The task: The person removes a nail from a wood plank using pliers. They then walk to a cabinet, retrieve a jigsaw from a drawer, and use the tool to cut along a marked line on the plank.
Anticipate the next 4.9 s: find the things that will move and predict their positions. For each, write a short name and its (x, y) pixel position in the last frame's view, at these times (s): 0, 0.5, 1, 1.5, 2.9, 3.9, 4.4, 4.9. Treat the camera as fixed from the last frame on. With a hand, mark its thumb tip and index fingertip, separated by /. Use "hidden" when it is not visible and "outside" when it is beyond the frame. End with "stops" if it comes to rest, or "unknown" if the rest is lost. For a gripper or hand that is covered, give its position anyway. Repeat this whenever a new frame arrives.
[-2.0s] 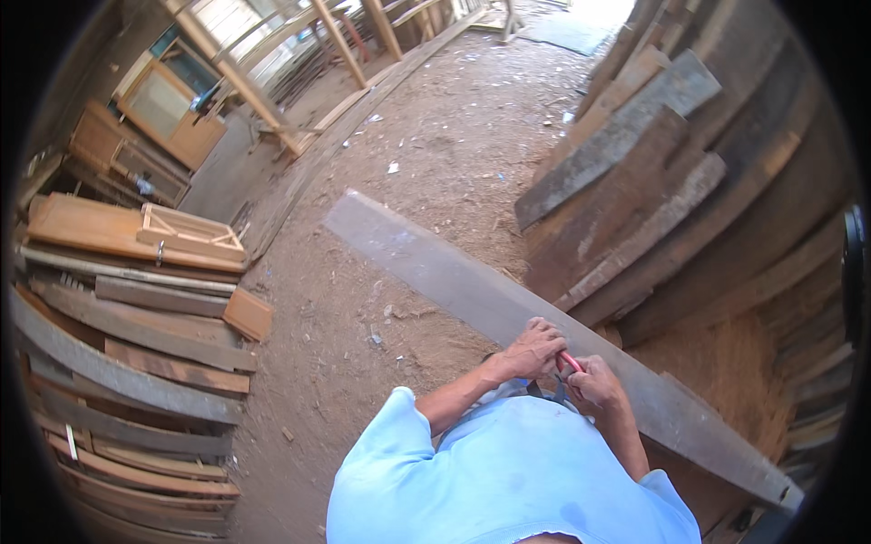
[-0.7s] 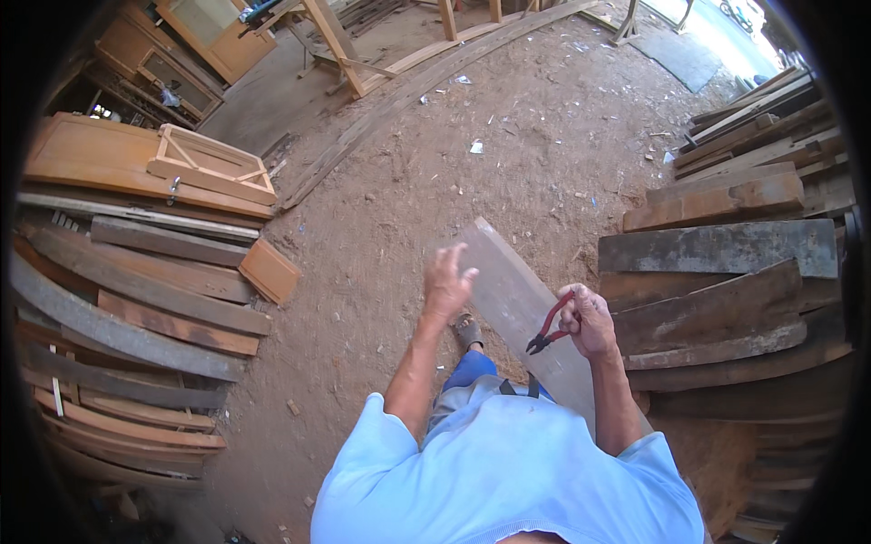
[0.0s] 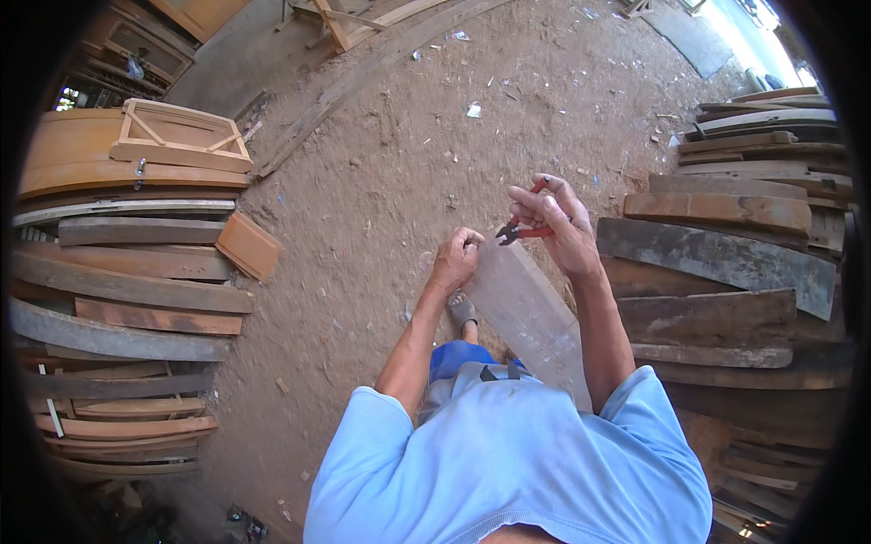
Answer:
red-handled pliers: (521, 227) (502, 227) (487, 224) (485, 223) (487, 199) (486, 246) (525, 315) (548, 302)
left hand: (471, 245)/(476, 239) (477, 238)/(482, 220) (484, 233)/(486, 223) (482, 232)/(486, 223) (476, 272)/(476, 255) (481, 253)/(480, 240) (480, 264)/(473, 244) (482, 255)/(480, 240)
right hand: (549, 198)/(536, 183) (526, 193)/(517, 177) (493, 177)/(488, 177) (498, 172)/(487, 161) (454, 135)/(464, 153) (509, 234)/(501, 215) (526, 343)/(525, 337) (568, 329)/(554, 320)

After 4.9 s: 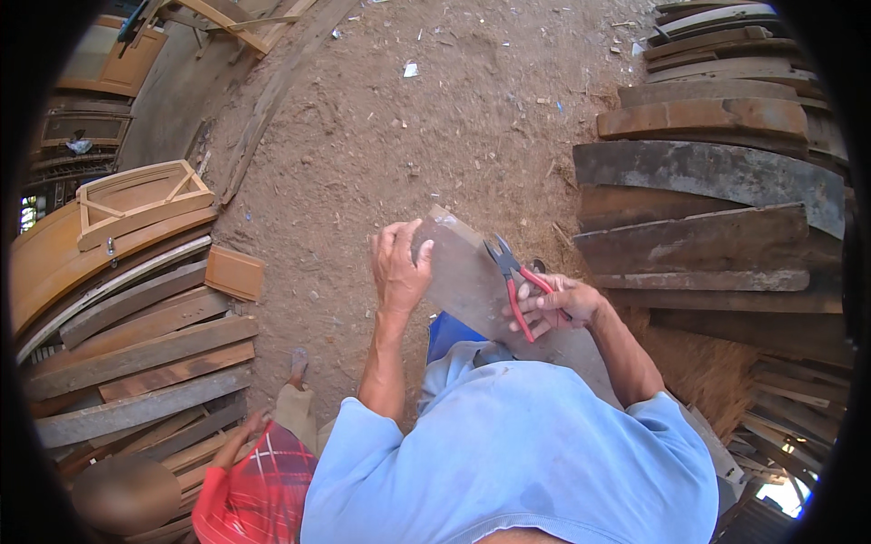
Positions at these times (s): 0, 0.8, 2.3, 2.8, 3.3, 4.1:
red-handled pliers: (514, 277) (510, 275) (505, 251) (505, 250) (503, 248) (542, 270)
left hand: (430, 243)/(423, 227) (503, 295)/(481, 282) (523, 259)/(535, 271) (518, 260)/(533, 267) (461, 263)/(459, 253) (468, 241)/(478, 218)
right hand: (542, 304)/(525, 296) (537, 282)/(543, 281) (528, 250)/(521, 231) (545, 265)/(515, 229) (536, 253)/(527, 235) (540, 303)/(540, 291)

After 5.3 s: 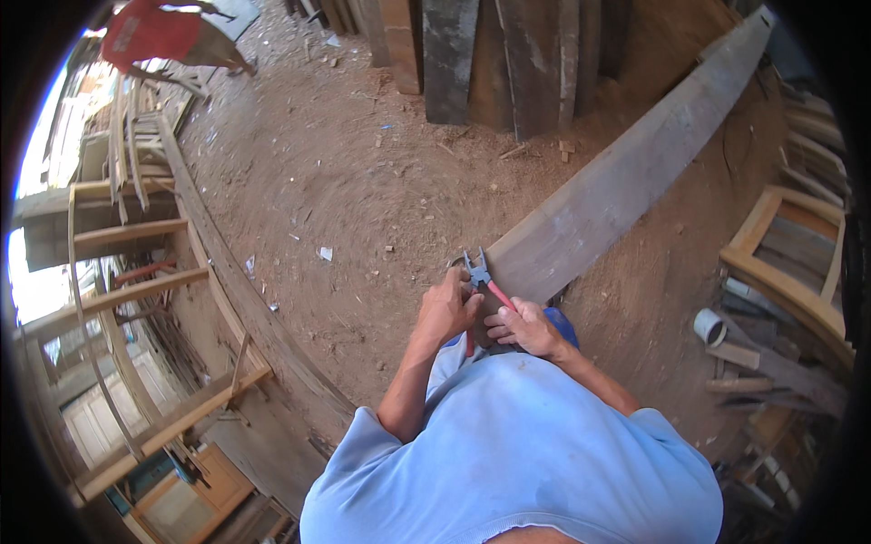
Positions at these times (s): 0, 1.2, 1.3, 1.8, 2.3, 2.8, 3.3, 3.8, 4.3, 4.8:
left hand: (479, 297)/(465, 282) (466, 274)/(463, 254) (465, 276)/(466, 253) (465, 276)/(468, 251) (470, 267)/(468, 257) (475, 271)/(471, 257) (476, 269)/(472, 254) (472, 264)/(471, 254) (477, 270)/(479, 254) (469, 265)/(471, 245)
right hand: (502, 307)/(497, 310) (499, 297)/(486, 317) (500, 297)/(488, 318) (514, 296)/(498, 314) (494, 314)/(482, 318) (497, 315)/(476, 317) (495, 297)/(487, 321) (494, 298)/(482, 319) (482, 293)/(463, 309) (505, 299)/(481, 311)

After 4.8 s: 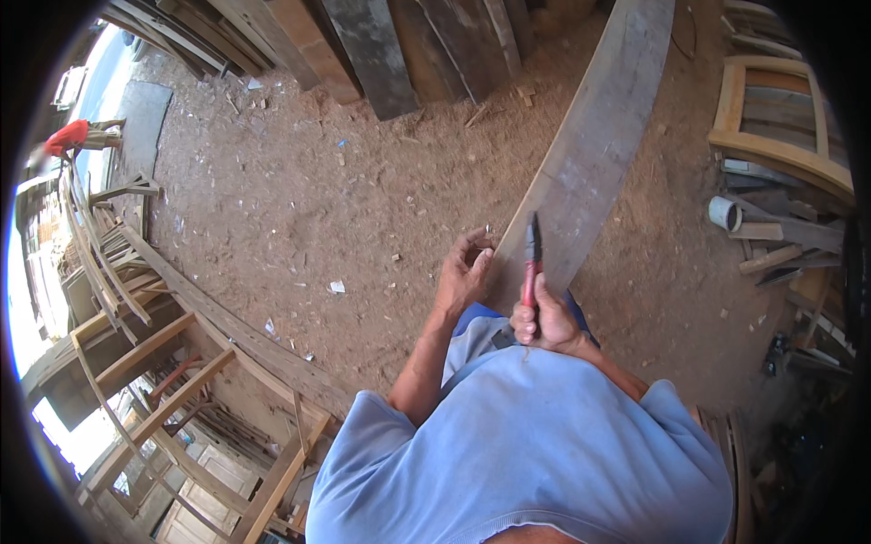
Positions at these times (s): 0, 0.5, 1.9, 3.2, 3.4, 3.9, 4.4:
red-handled pliers: (532, 267) (532, 275) (476, 256) (481, 254) (517, 290) (523, 298) (475, 254)
left hand: (491, 254)/(484, 232) (494, 250)/(491, 239) (471, 247)/(481, 238) (519, 215)/(517, 206) (512, 215)/(511, 207) (497, 244)/(495, 232) (482, 242)/(486, 233)
right hand: (541, 275)/(523, 296) (537, 302)/(519, 301) (446, 268)/(436, 263) (478, 265)/(441, 261) (515, 300)/(479, 286) (498, 309)/(502, 294) (453, 273)/(454, 257)

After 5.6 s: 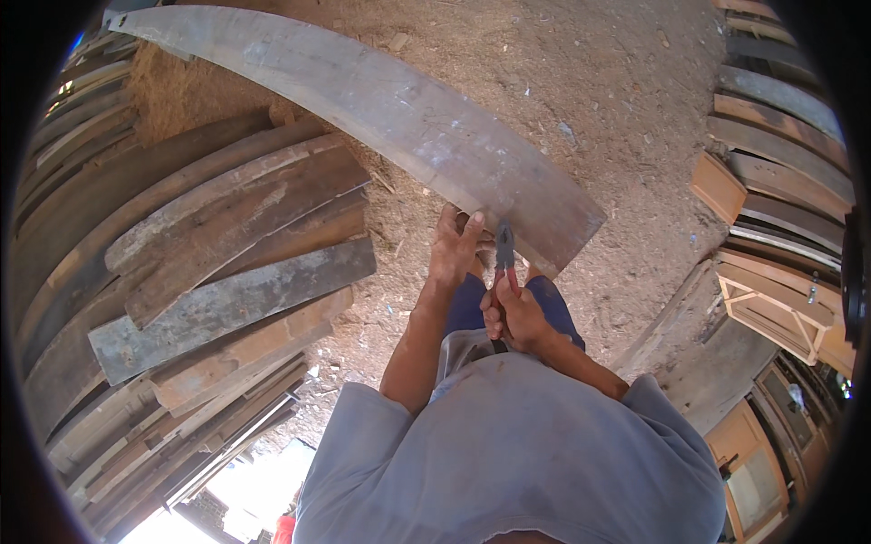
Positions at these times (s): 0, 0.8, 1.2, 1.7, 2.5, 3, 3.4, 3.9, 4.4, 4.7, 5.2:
red-handled pliers: (505, 265) (523, 270) (485, 261) (525, 270) (494, 269) (483, 254) (488, 255) (487, 245) stops
left hand: (481, 213)/(476, 203) (483, 242)/(485, 235) (482, 241)/(471, 227) (485, 225)/(476, 218) (474, 245)/(468, 239) (475, 240)/(467, 233) (479, 238)/(472, 229) (475, 237)/(470, 228) (454, 213)/(447, 208) (445, 188)/(439, 181) (473, 229)/(467, 225)
right hand: (504, 275)/(489, 307) (535, 315)/(515, 288) (492, 298)/(476, 288) (528, 312)/(518, 307) (512, 301)/(498, 295) (486, 274)/(474, 269) (487, 285)/(479, 276) (490, 276)/(481, 267) (486, 258)/(476, 278) (484, 261)/(475, 287) (491, 263)/(475, 270)

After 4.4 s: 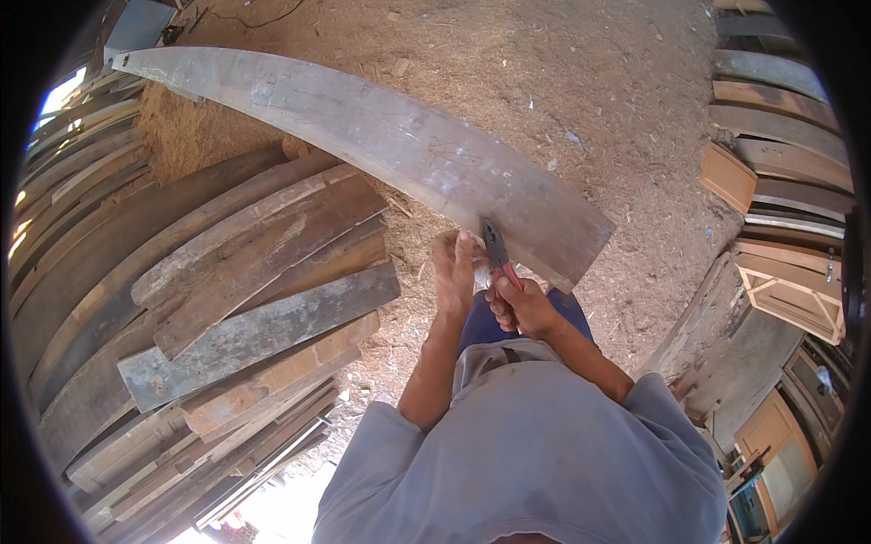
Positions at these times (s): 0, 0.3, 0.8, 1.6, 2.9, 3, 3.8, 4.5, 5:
red-handled pliers: (501, 261) (500, 266) (503, 264) (503, 263) (504, 262) (504, 261) (531, 254) (482, 267) (479, 260)
left hand: (467, 237)/(461, 231) (456, 213)/(450, 206) (486, 251)/(481, 246) (500, 271)/(498, 277) (500, 263)/(499, 263) (498, 260)/(497, 262) (466, 218)/(464, 217) (463, 239)/(469, 236) (473, 248)/(476, 247)
right hand: (501, 277)/(494, 297) (500, 281)/(493, 306) (506, 282)/(492, 289) (505, 278)/(497, 301) (513, 277)/(497, 283) (510, 274)/(497, 286) (530, 270)/(517, 291) (487, 297)/(480, 296) (487, 281)/(476, 277)

